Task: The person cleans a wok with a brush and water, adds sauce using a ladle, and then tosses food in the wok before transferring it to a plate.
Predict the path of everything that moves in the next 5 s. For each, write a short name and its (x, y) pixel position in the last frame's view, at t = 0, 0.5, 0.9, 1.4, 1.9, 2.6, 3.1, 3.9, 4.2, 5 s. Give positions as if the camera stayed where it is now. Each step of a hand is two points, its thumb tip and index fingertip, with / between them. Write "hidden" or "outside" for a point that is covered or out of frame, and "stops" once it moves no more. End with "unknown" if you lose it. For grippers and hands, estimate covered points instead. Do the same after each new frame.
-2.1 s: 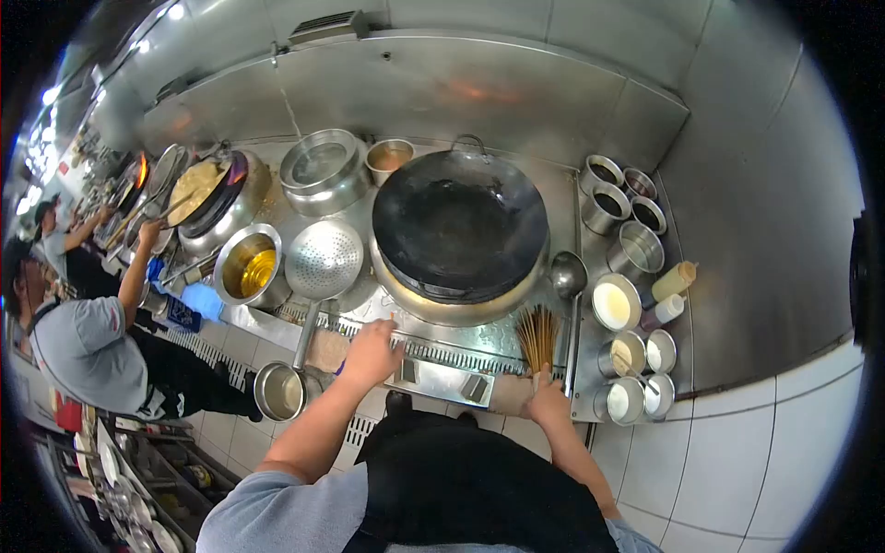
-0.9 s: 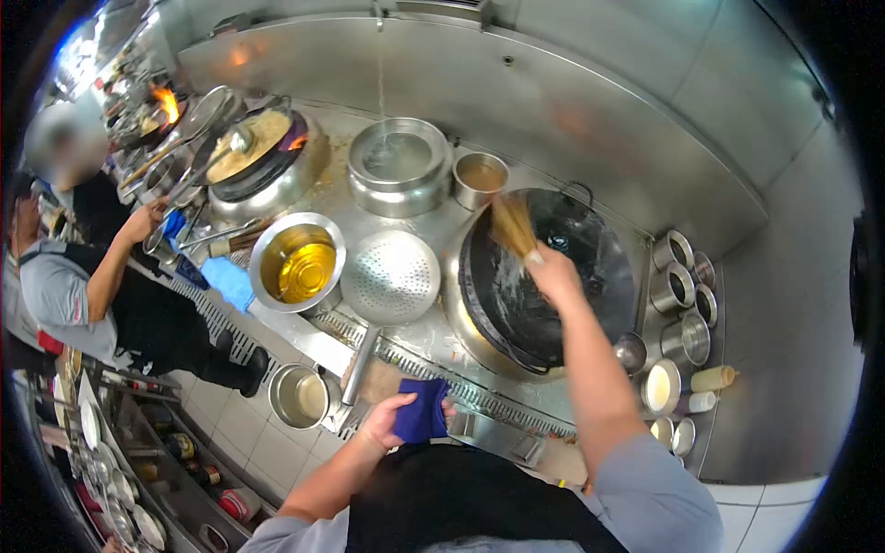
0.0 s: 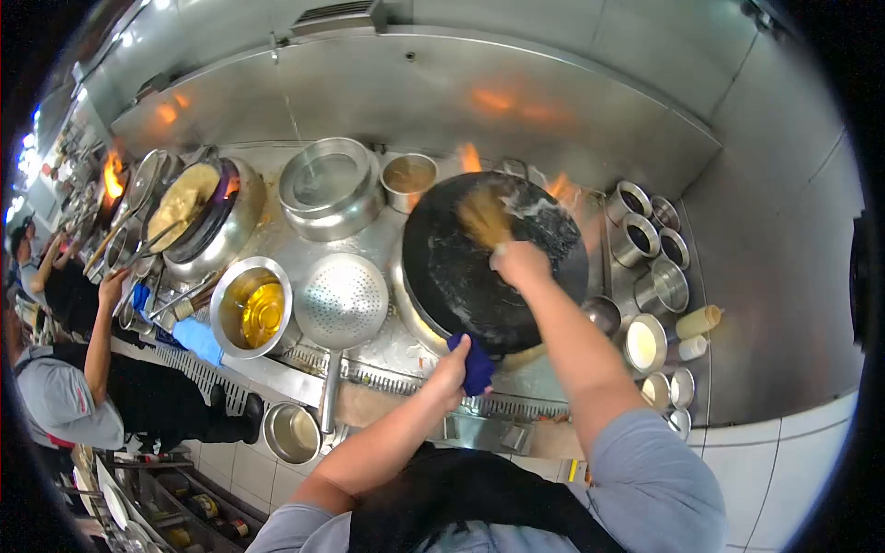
black wok: (495, 261) (496, 262) (493, 265) (474, 282) (490, 286) (512, 288) (486, 279) (496, 268) stops
bamboo wok brush: (488, 225) (562, 189) (543, 291) (535, 382) (544, 405) (507, 338) (641, 129) (548, 214) (459, 297) (561, 395)
dark blue cloth: (474, 364) (477, 368) (476, 368) (449, 399) (476, 418) (498, 431) (461, 395) (483, 371) (483, 370) (398, 402)
left hand: (463, 335)/(479, 350) (467, 339)/(479, 353) (474, 339)/(474, 345) (446, 376)/(444, 373) (469, 397)/(463, 383) (490, 423)/(480, 406) (462, 371)/(460, 371) (489, 355)/(488, 353) (487, 352)/(486, 348) (412, 413)/(392, 403)
right hand: (510, 261)/(512, 256) (586, 224)/(581, 204) (571, 328)/(575, 293) (555, 438)/(562, 401) (562, 457)/(569, 423) (537, 390)/(544, 350) (651, 189)/(669, 157) (568, 253)/(561, 232) (502, 318)/(497, 299) (565, 423)/(580, 400)

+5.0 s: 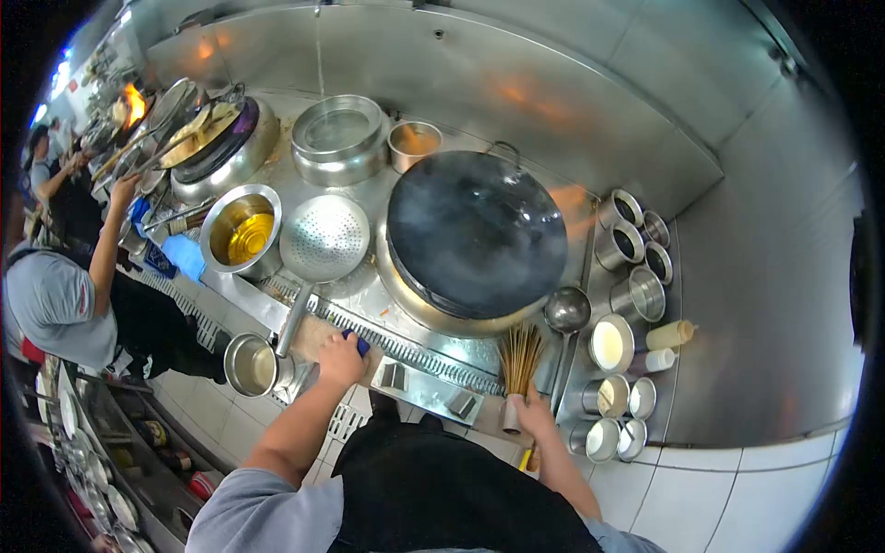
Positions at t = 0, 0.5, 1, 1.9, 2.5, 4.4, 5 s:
dark blue cloth: (355, 341) (341, 359) stops
long steel ladle with wooden grip: (563, 346) (562, 365) (630, 348) (265, 258) (274, 250) hidden hidden
left hand: (366, 356)/(350, 342) (405, 428)/(398, 425) (438, 398)/(445, 398) (321, 511)/(325, 516) (285, 459)/(285, 457) unknown
right hand: (516, 401)/(536, 382) (542, 442)/(550, 432) (600, 456)/(605, 450) (287, 309)/(292, 310) (295, 303)/(293, 308) unknown

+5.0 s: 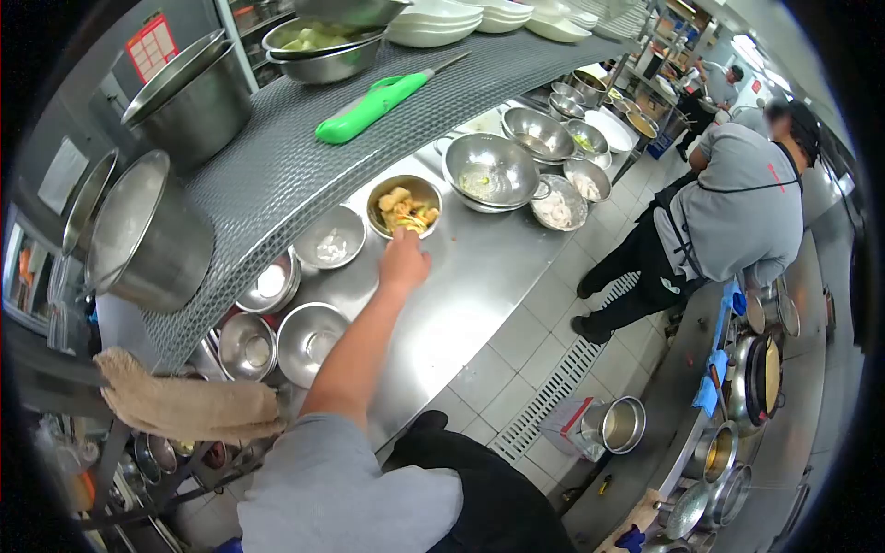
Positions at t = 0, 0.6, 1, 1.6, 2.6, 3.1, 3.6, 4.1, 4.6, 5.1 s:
steel bowl of fried pieces and vegetables: (404, 207) (412, 273) (507, 434) (499, 535) (266, 520) (213, 500) (191, 496) (174, 502) (134, 528) (129, 525)
handful of chopped scallions: hidden hidden hidden hidden hidden (186, 418) (195, 472) (225, 482) (227, 499) (225, 497)
small metal spoon: hidden hidden hidden hidden hidden hidden (204, 435) (204, 435) (189, 422) (200, 426)
left hand: (424, 262)/(414, 248) (402, 313)/(398, 303) (472, 458)/(477, 449) (466, 506)/(465, 495) (191, 468)/(186, 456) (182, 423)/(184, 412) (195, 475)/(193, 462) (206, 489)/(207, 493) (206, 508)/(208, 512) (203, 506)/(204, 509)
right hand: outside/(598, 549) (571, 487)/(575, 479) (529, 430)/(516, 413) (516, 510)/(504, 491) (314, 508)/(311, 491) (266, 493)/(266, 479) (247, 484)/(247, 468) (219, 459)/(232, 456) (194, 435)/(209, 435) (207, 427)/(213, 440)

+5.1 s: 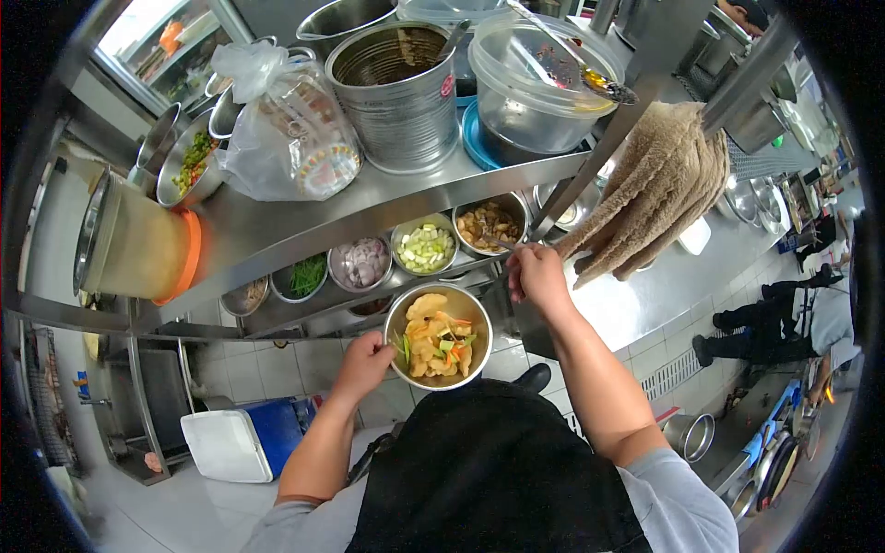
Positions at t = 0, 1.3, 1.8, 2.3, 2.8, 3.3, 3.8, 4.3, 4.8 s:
steel bowl of fried pieces and vegetables: (438, 336) (497, 333) (619, 475) outside outside outside outside hidden hidden
left hand: (392, 349)/(388, 353) (450, 332)/(443, 338) (599, 473)/(598, 476) (688, 547)/(687, 549) outside outside unknown
right hand: (522, 248)/(514, 265) (608, 336)/(599, 329) outside unknown

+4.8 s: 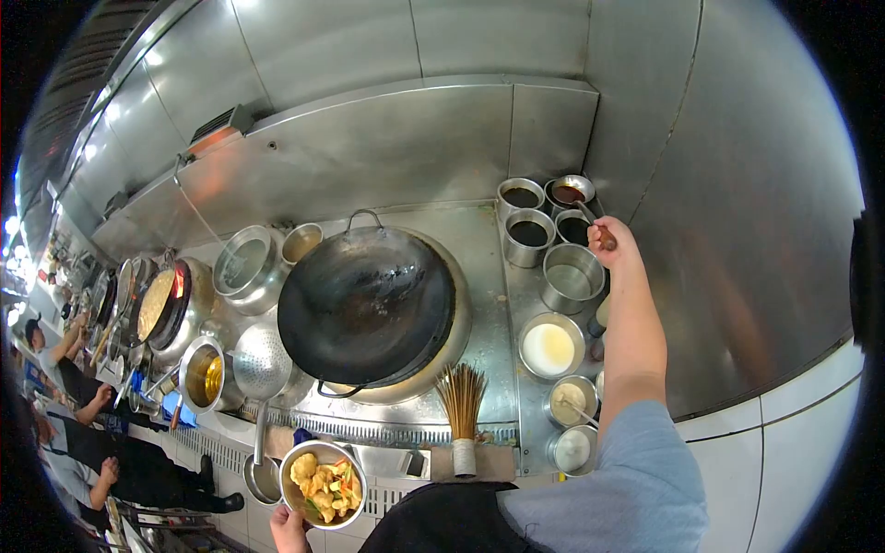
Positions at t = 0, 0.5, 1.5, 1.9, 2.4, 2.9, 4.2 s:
long steel ladle with wooden grip: (585, 209) (574, 209) (356, 367) (359, 337) (371, 342) (399, 343) (452, 327)
steel bowl of fried pieces and vegetables: (324, 484) (323, 487) (265, 482) (271, 486) (279, 497) (285, 489) (386, 464)
left hand: (286, 495)/(293, 493) (297, 507)/(300, 504) (251, 496)/(253, 501) (256, 497)/(256, 502) (262, 507)/(262, 511) (267, 497)/(267, 502) (348, 470)/(356, 477)
right hand: (596, 219)/(600, 224) (591, 237)/(592, 241) (391, 415)/(393, 412) (402, 407)/(410, 379) (421, 473)/(428, 440) (444, 482)/(451, 449) (502, 422)/(505, 390)

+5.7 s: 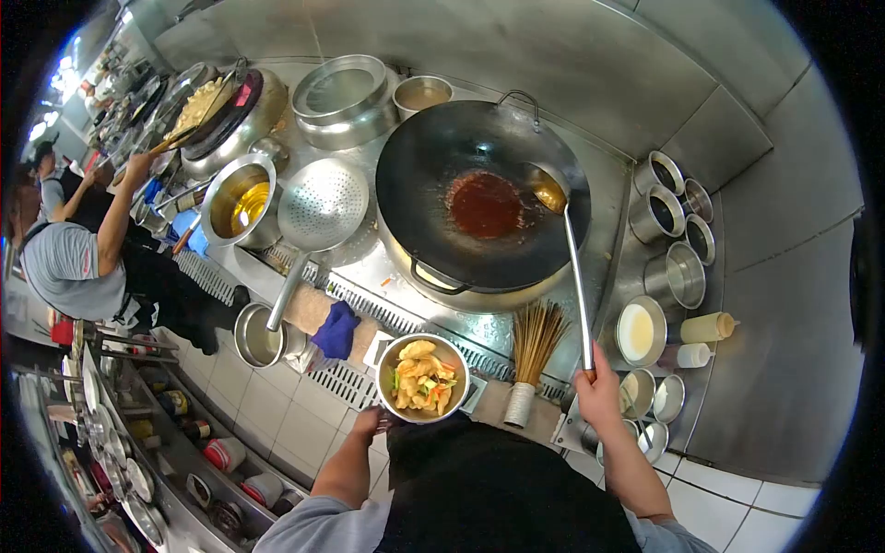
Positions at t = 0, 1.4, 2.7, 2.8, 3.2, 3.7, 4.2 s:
long steel ladle with wooden grip: (573, 256) (525, 248) (503, 275) (502, 273) (520, 265) (569, 232) (502, 239)
left hand: (381, 406)/(385, 407) (339, 425)/(339, 423) (345, 419)/(344, 417) (345, 416)/(344, 413) (341, 414)/(340, 412) (337, 422)/(336, 419) (337, 432)/(337, 430)
right hand: (581, 373)/(594, 341) (543, 334)/(538, 323) (543, 391)/(540, 352) (544, 392)/(542, 353) (552, 386)/(558, 347) (576, 327)/(579, 294) (518, 338)/(521, 307)

